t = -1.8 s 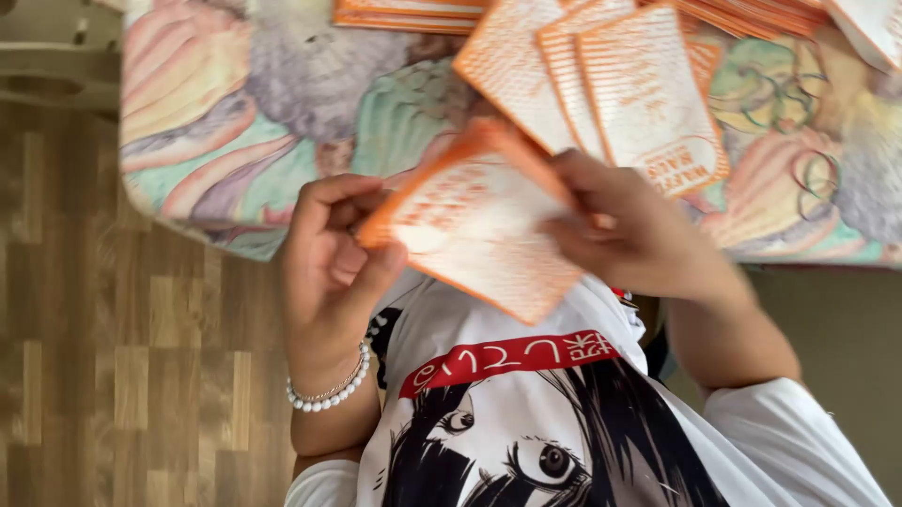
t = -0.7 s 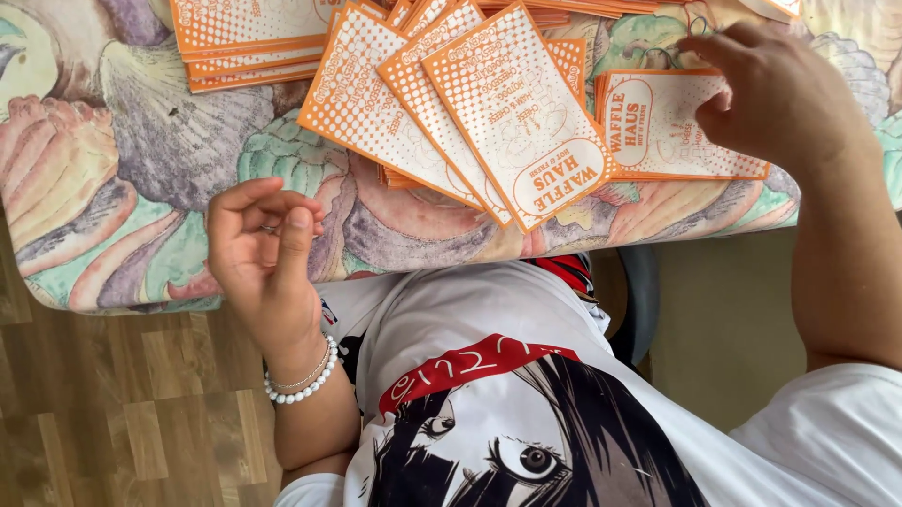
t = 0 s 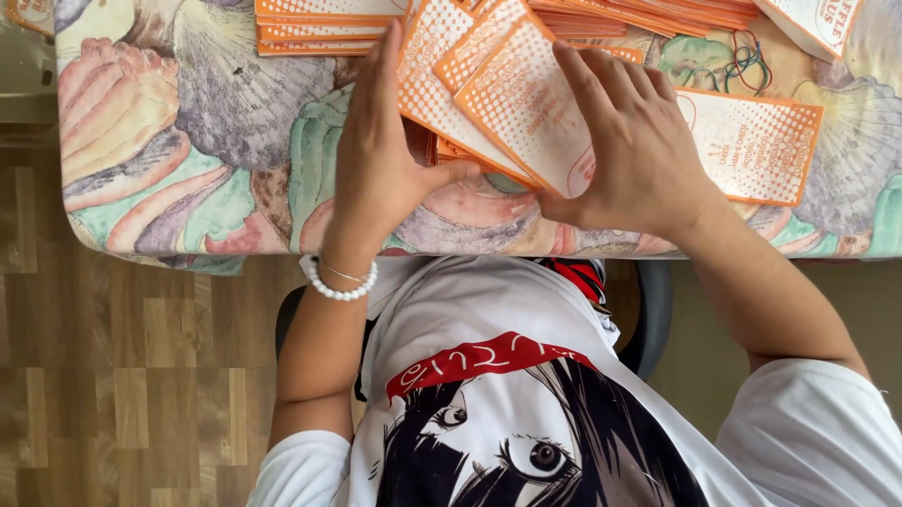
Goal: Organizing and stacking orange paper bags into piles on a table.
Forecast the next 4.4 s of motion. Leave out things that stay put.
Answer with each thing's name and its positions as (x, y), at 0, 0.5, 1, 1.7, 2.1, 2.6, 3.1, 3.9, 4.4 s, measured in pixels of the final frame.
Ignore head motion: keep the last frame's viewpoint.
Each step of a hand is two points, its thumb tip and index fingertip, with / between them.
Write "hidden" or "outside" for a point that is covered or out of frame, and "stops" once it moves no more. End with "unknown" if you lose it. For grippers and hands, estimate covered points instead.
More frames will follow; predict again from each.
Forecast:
fanned bunch of orange and white paper bags: (521, 106) (595, 115) (634, 109) (626, 114) (618, 112) (661, 90) (629, 95) (644, 85) (666, 80)
left hand: (487, 171)/(391, 34) (507, 167)/(445, 88) (504, 171)/(468, 99) (518, 138)/(462, 26) (509, 109)/(488, 64) (500, 83)/(470, 13) (526, 103)/(508, 51) (503, 93)/(438, 9) (552, 93)/(552, 65)
right hand: (537, 196)/(561, 47) (657, 149)/(721, 94) (665, 117)/(690, 122) (694, 109)/(727, 112) (682, 108)/(716, 112) (708, 87)/(723, 59) (683, 92)/(718, 85) (693, 84)/(720, 71) (708, 80)/(731, 50)

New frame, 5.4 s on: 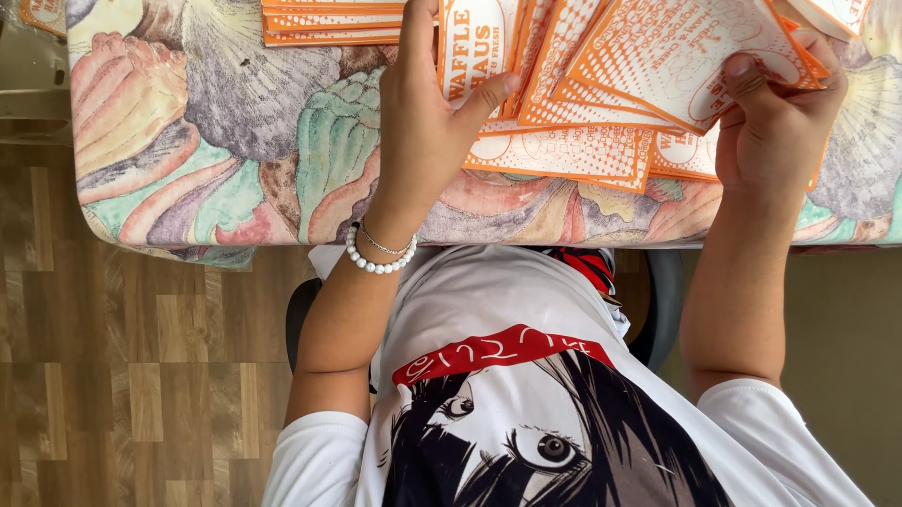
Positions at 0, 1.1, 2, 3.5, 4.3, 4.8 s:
fanned bunch of orange and white paper bags: (676, 59) (692, 58) (681, 60) (748, 72) (752, 84) (791, 88)
small bunch of orange Waffle Haus bags: hidden hidden (564, 152) (550, 98) (522, 94) (522, 94)
left hand: (523, 67)/outside (505, 28)/(462, 68) (533, 50)/(532, 34) (506, 83)/outside (629, 79)/(615, 76) (699, 94)/(693, 29)
right hand: (729, 56)/(757, 42) (754, 54)/(795, 25) (750, 62)/(778, 23) (856, 32)/(866, 29) (839, 77)/(884, 19) (863, 79)/(891, 41)

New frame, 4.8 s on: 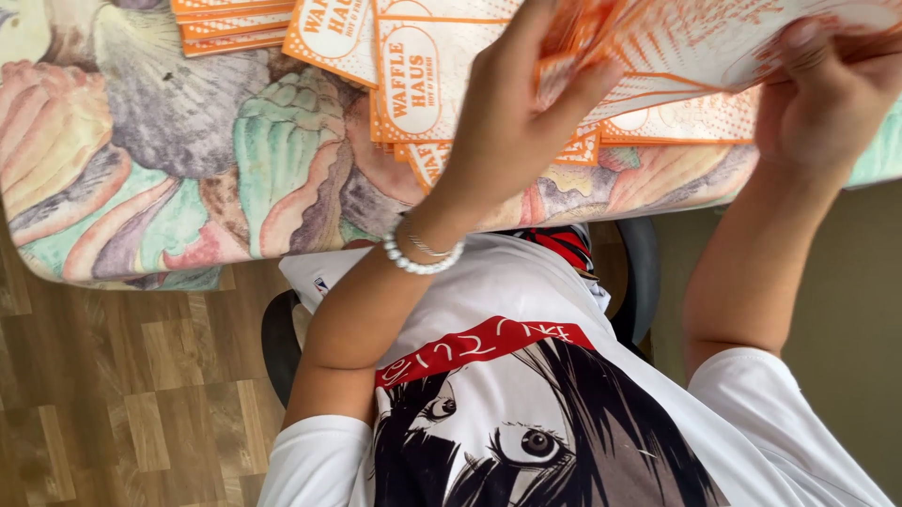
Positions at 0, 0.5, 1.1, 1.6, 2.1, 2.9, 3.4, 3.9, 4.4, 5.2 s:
stack of orange and white paper bags: (691, 121) (691, 121) (691, 121) (691, 121) (691, 121) (691, 121) (827, 84) (803, 81) (799, 90) (754, 90)
fanned bunch of orange and white paper bags: (719, 42) (882, 109) (836, 119) (748, 108) (713, 83) (721, 92) (812, 100) (788, 100) (792, 98) (754, 86)
left hand: (616, 60)/outside (819, 100)/(842, 91) (741, 150)/(752, 106) (723, 155)/(778, 121) (647, 142)/(761, 10) (653, 128)/(760, 24) (779, 156)/(778, 40) (709, 123)/(722, 52) (707, 120)/(705, 82) (484, 208)/(376, 77)
right hand: (796, 24)/outside outside (849, 153)/outside (803, 96)/(826, 53) (758, 87)/(770, 23) (748, 78)/(787, 25) (811, 98)/outside (805, 136)/(888, 36) (810, 111)/(836, 78) (544, 176)/outside

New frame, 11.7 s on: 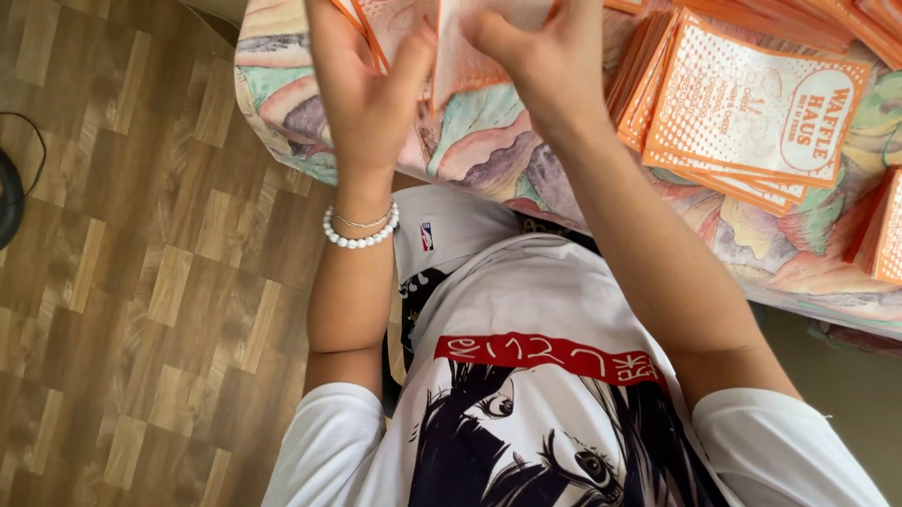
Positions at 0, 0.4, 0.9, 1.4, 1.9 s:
small bunch of orange Waffle Haus bags: (486, 35) (469, 46) (444, 39) (450, 39) (457, 37)
left hand: (427, 35)/outside (427, 75)/(399, 36) (414, 29)/outside (410, 32)/(405, 8) (411, 41)/(415, 20)
right hand: (485, 33)/outside (491, 62)/(479, 29) (510, 37)/outside (511, 59)/outside (505, 7)/(499, 7)

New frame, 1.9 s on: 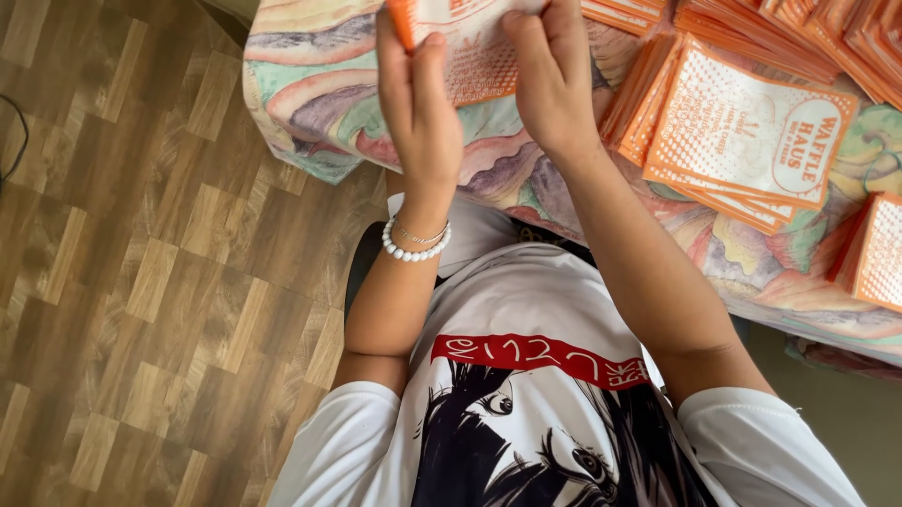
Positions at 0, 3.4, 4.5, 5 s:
small bunch of orange Waffle Haus bags: (476, 39) outside stops
loose bunch of orange Waffle Haus bags: (750, 124) (750, 124) (820, 115) (888, 130)
left hand: (431, 40)/(437, 20) outside (678, 160)/(663, 104) (702, 161)/(682, 71)
right hand: (522, 14)/(516, 13) outside (852, 144)/(852, 130) (879, 160)/(892, 156)

